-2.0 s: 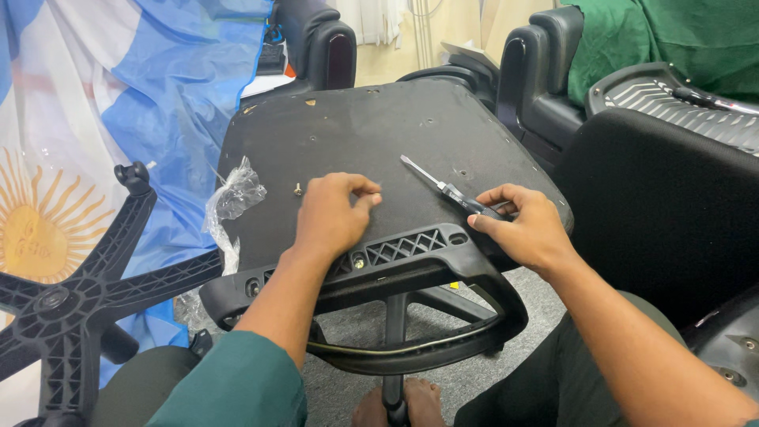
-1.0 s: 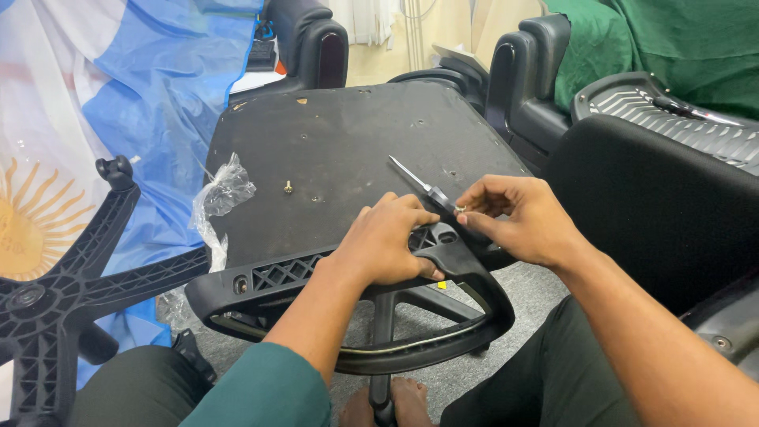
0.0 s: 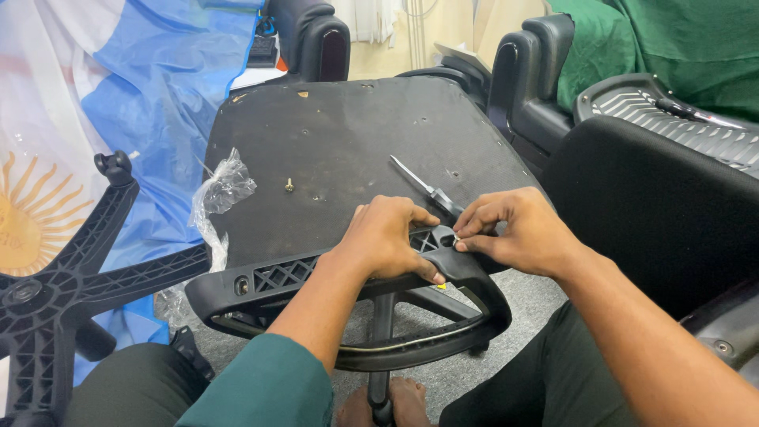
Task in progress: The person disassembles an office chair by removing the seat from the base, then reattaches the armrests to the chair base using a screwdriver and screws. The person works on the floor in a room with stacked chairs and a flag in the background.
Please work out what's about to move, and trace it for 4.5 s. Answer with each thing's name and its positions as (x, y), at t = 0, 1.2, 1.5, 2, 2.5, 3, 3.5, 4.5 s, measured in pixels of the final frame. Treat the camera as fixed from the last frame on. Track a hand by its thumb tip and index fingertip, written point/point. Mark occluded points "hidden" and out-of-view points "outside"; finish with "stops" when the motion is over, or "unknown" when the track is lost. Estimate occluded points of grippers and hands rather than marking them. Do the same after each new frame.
left hand: (436, 285)/(431, 221) (434, 284)/(430, 221) (434, 284)/(429, 221) (433, 284)/(426, 220) (437, 312)/(430, 222) (412, 285)/(412, 218) (452, 293)/(442, 309) (416, 265)/(408, 254)
right hand: (463, 248)/(458, 238) (459, 245)/(452, 234) (462, 244)/(454, 237) (454, 252)/(454, 239) (453, 232)/(455, 226) (461, 310)/(445, 209) (468, 297)/(450, 209) (455, 288)/(449, 210)

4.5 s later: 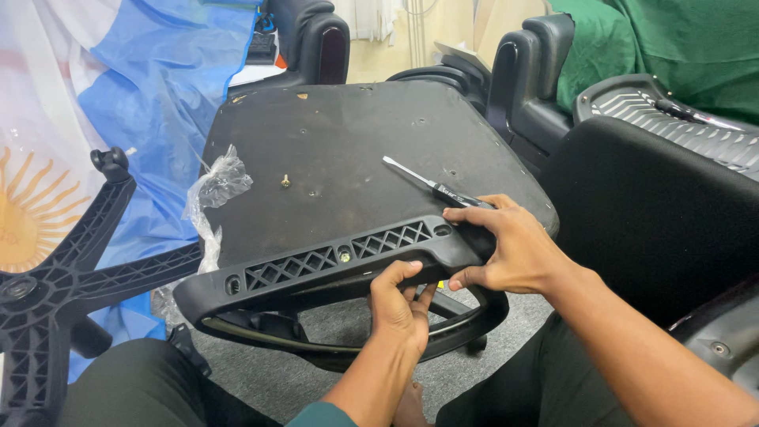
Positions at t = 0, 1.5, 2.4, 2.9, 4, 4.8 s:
left hand: (414, 266)/(405, 255) (410, 257)/(407, 249) (412, 259)/(400, 253) (412, 257)/(400, 255) (446, 255)/(429, 285) (421, 240)/(431, 230)
right hand: (452, 288)/(447, 211) (434, 282)/(441, 211) (446, 308)/(441, 223) (446, 312)/(438, 222) (462, 241)/(452, 235) (454, 249)/(452, 240)

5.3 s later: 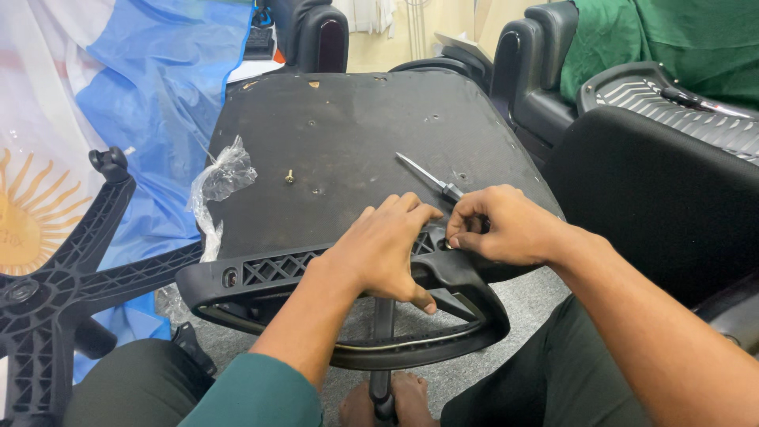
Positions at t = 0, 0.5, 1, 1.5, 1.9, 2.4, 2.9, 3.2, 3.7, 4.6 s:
black-handled screwdriver: (449, 191) (449, 191) (451, 193) (481, 162) (503, 165) (502, 161) (518, 164) (501, 173) (485, 179) (486, 197)
left hand: (426, 305)/(433, 217) (416, 298)/(431, 226) (430, 292)/(440, 239) (426, 296)/(447, 250) (428, 289)/(445, 247) (427, 287)/(442, 240) stops
right hand: (458, 246)/(454, 241) (453, 245)/(458, 244) (475, 227)/(480, 194) (508, 150)/(509, 139) (533, 128)/(533, 122) (517, 125)/(531, 106) (535, 126)/(552, 92) (504, 145)/(522, 111) (463, 139)/(498, 118) (464, 159)/(501, 140)

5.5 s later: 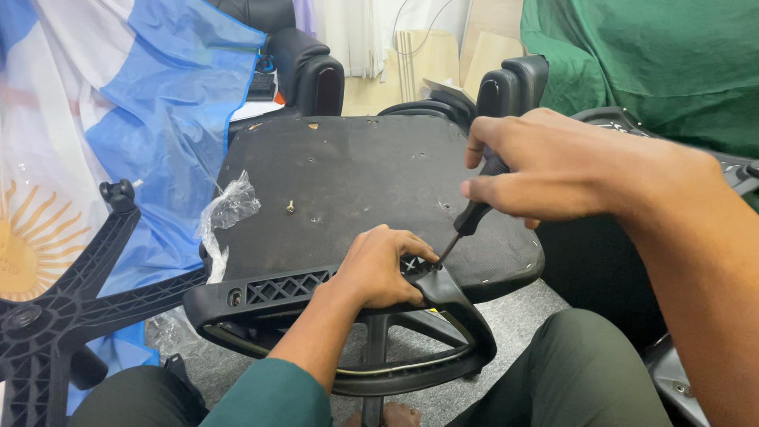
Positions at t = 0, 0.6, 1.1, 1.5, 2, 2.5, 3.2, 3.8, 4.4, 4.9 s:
right hand: (470, 180)/(490, 171) (463, 170)/(482, 158) (467, 170)/(488, 158) (454, 178)/(468, 146) (466, 170)/(482, 157) (466, 170)/(492, 166) (467, 175)/(481, 155) (468, 174)/(485, 163) (464, 165)/(485, 158) (462, 163)/(484, 160)

